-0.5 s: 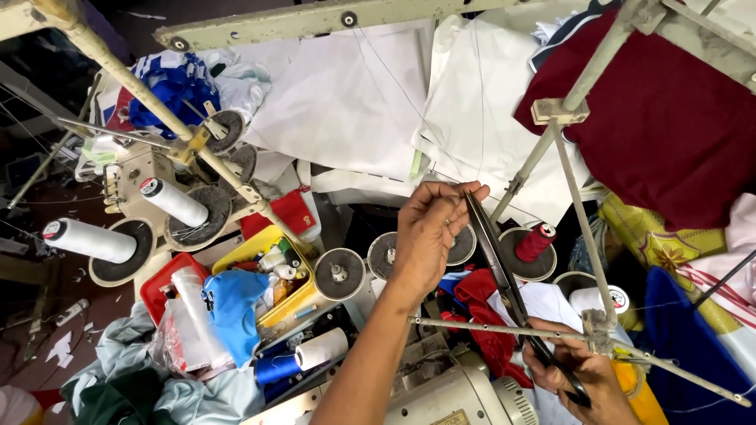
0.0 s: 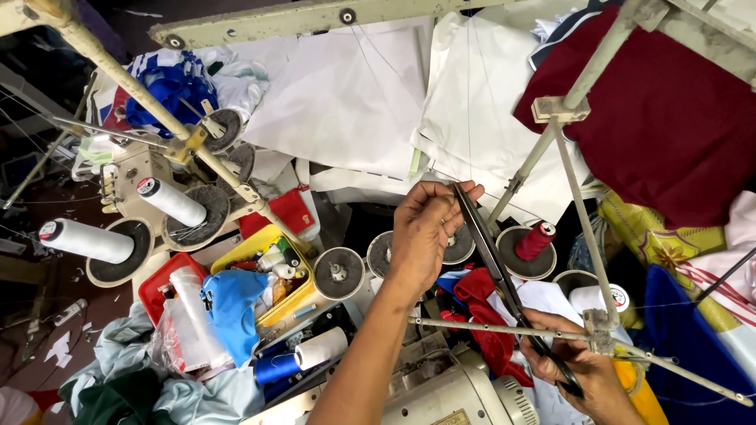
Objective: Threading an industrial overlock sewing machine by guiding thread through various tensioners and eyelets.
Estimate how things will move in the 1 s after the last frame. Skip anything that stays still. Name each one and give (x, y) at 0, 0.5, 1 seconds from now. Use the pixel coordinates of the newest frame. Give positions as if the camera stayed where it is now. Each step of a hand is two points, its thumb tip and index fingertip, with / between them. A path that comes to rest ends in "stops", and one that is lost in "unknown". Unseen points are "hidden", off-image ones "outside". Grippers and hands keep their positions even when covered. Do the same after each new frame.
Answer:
large black-handled scissors: (513, 300) (512, 299) (525, 316)
left hand: (449, 199)/(450, 199) (452, 205)/(449, 204) (352, 281)/(351, 283)
right hand: (541, 361)/(527, 315) (540, 364)/(528, 317) (551, 374)/(548, 339)

